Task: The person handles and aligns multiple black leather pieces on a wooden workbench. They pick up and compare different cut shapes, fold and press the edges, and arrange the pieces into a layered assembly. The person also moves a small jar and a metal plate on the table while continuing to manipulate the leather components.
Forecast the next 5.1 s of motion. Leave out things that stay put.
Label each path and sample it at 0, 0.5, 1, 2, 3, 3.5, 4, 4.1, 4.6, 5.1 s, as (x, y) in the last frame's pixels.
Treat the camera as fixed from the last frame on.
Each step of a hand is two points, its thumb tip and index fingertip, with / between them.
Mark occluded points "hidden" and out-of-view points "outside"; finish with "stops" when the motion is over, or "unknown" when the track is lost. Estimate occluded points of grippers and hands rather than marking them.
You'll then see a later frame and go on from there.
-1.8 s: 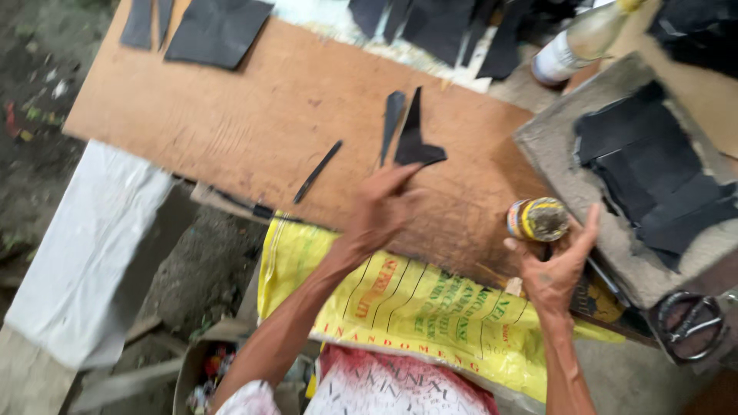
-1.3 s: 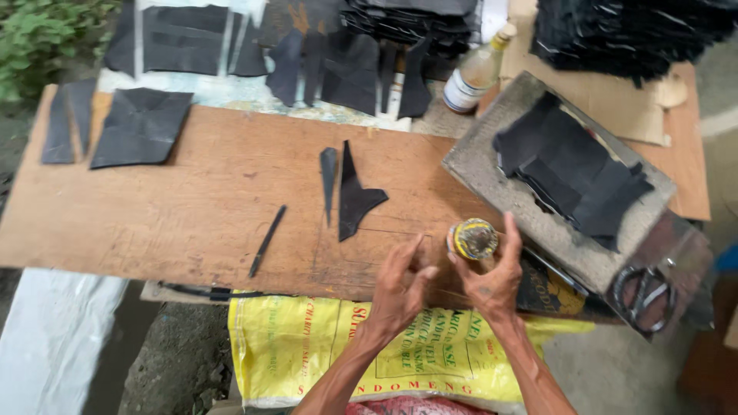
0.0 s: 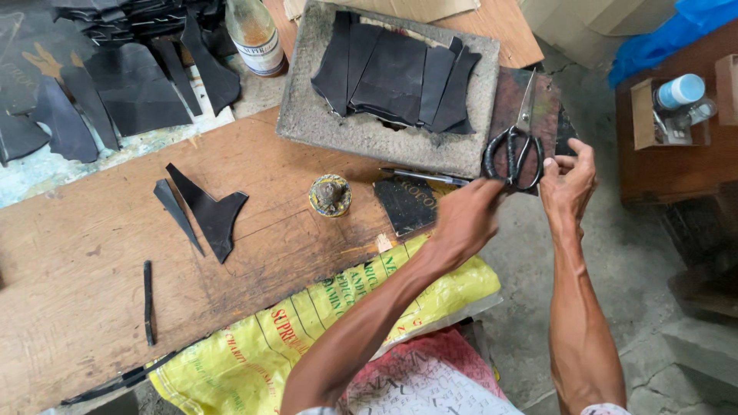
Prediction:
black-handled scissors: (518, 141) (526, 143) (528, 140) hidden hidden (454, 141) stops
reddish-brown metal plate: (525, 121) (525, 121) (608, 124) (509, 93) (58, 285) (63, 358) outside outside (279, 295) (295, 273)
black leather patchwork panel: outside outside outside outside outside (187, 64) (270, 241) (281, 278) (272, 248) (278, 240)
left hand: (497, 199)/(499, 188) (526, 172)/(513, 167) (505, 178)/(494, 159) (486, 182)/(455, 124) (58, 346)/(35, 341) (64, 397)/(42, 390) outside outside (258, 332)/(239, 314) (272, 304)/(260, 292)
right hand: (547, 160)/(570, 141) (543, 177)/(571, 158) (612, 159)/(654, 143) (485, 169)/(511, 94) outside unknown

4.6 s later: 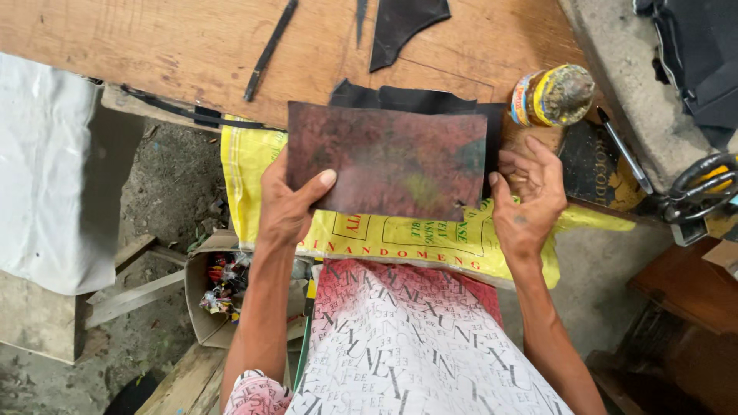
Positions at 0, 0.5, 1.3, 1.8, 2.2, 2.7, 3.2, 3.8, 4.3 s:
reddish-brown metal plate: (386, 161) (409, 150) (416, 153) (415, 150) (415, 150) (415, 150) (415, 150) (105, 57) (116, 42)
black leather patchwork panel: (415, 104) (423, 98) (400, 145) stops
left hand: (331, 176)/(318, 137) (368, 162)/(360, 136) (333, 168)/(324, 182) (303, 158)/(312, 179) (311, 169)/(321, 185) (293, 156)/(309, 164) (320, 175)/(314, 159) (76, 122)/(74, 115) (76, 109)/(95, 112)
right hand: (499, 175)/(534, 141) (490, 173)/(522, 137) (485, 177)/(522, 139) (488, 176)/(523, 141) (486, 176)/(523, 140) (485, 176)/(519, 140) (491, 178)/(529, 139) (503, 173)/(531, 145) (519, 171)/(530, 149)

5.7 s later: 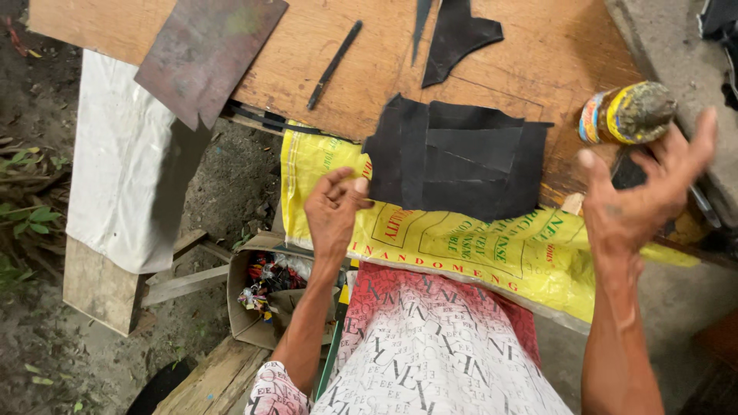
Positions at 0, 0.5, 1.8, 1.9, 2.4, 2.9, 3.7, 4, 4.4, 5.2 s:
thin black leather strip: (334, 65) (334, 65) (435, 147) (432, 147) (425, 145) (427, 148) (426, 122) (437, 132) (429, 153) (425, 154)
left hand: (363, 183)/(354, 171) (341, 102)/(325, 93) (427, 177)/(422, 168) (430, 181)/(422, 173) (422, 172)/(419, 172) (420, 190)/(415, 184) (406, 187)/(409, 175) (404, 148)/(402, 135) (418, 171)/(414, 156) (420, 171)/(418, 162)
right hand: (594, 167)/(692, 136) (558, 200)/(589, 186) (430, 149)/(464, 103) (427, 150)/(462, 101) (441, 144)/(461, 101) (439, 144)/(449, 95) (451, 144)/(478, 105) (478, 143)/(505, 107) (468, 144)/(497, 105) (432, 158)/(453, 106)

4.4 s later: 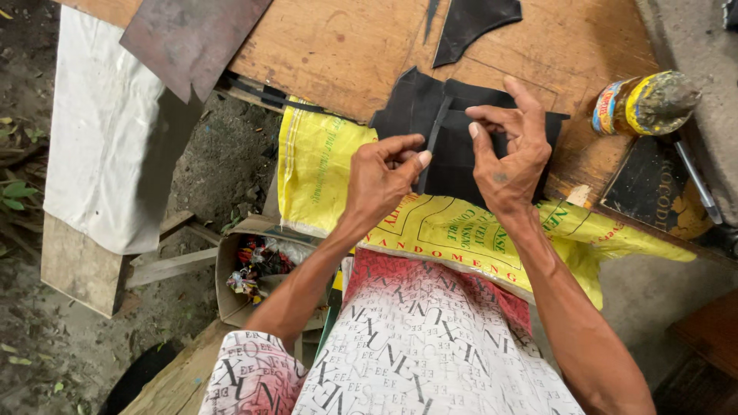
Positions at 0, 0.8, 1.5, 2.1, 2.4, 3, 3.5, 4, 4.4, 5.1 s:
thin black leather strip: (435, 133) (431, 133) (428, 131) (435, 128) (433, 136) (428, 135) (468, 183) (523, 161) (520, 156) (517, 163)
left hand: (423, 151)/(419, 136) (425, 152)/(422, 142) (412, 173)/(412, 157) (432, 161)/(434, 152) (429, 160)/(431, 158) (426, 162)/(427, 157) (441, 187)/(443, 180) (493, 176)/(499, 133) (499, 193)/(520, 159) (500, 190)/(523, 148)
right hand: (477, 124)/(511, 82) (438, 138)/(466, 82) (438, 141)/(458, 88) (439, 149)/(468, 101) (450, 133)/(482, 85) (435, 139)/(463, 82) (502, 196)/(527, 165) (517, 182)/(559, 148) (521, 161)/(563, 151) (523, 169)/(574, 112)

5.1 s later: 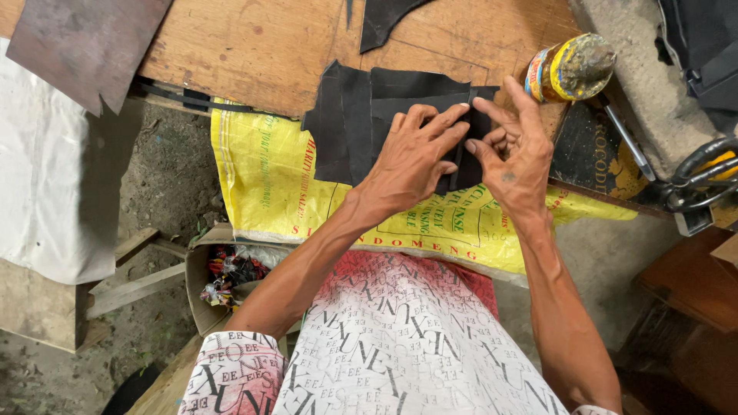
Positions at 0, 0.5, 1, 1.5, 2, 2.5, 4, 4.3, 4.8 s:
small glue jar with yellow label: (570, 70) (570, 70) (570, 70) (575, 72) (592, 55) stops
thin black leather strip: (464, 138) (463, 132) (463, 132) (465, 137) (469, 113) outside (497, 22) (497, 22) outside
narrow black leather piece: (481, 124) (481, 124) (481, 124) (481, 124) (481, 124) (481, 124) (490, 136) (661, 202) (546, 171)
left hand: (450, 167)/(465, 122) (368, 168)/(370, 153) (371, 164)/(375, 154) (462, 152)/(449, 146) (479, 134)/(457, 140) (495, 3)/outside (441, 135)/(471, 100) (445, 139)/(470, 107) (490, 11)/outside
right hand: (470, 143)/(510, 80) (470, 140)/(506, 79) (488, 137)/(518, 93) (526, 102)/(646, 65) (524, 133)/(568, 97) (490, 149)/(537, 105) (479, 123)/(542, 51) (578, 171)/(651, 142) (537, 181)/(553, 153)

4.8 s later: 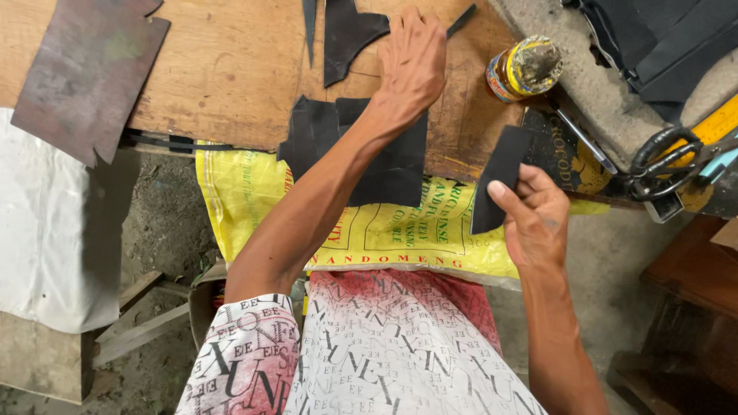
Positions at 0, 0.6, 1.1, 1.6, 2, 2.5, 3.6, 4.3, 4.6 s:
thin black leather strip: (458, 23) (429, 153) (424, 156) (422, 154) (424, 154) (423, 154) (415, 153) stops
narrow black leather piece: (500, 179) (487, 156) (466, 147) (458, 148) (458, 149) (457, 149) (454, 154) stops
left hand: (426, 49)/(428, 27) (430, 186)/(439, 160) (427, 192)/(433, 161) (425, 196)/(432, 159) (426, 198)/(432, 159) (426, 198)/(431, 161) (419, 197)/(421, 159) (411, 204)/(430, 162) (414, 191)/(425, 159)
right hand: (493, 189)/(506, 161) (460, 182)/(475, 160) (438, 198)/(456, 155) (438, 198)/(450, 155) (438, 199)/(450, 154) (438, 201)/(450, 155) (429, 204)/(442, 157) (435, 200)/(442, 171) (433, 197)/(441, 169)

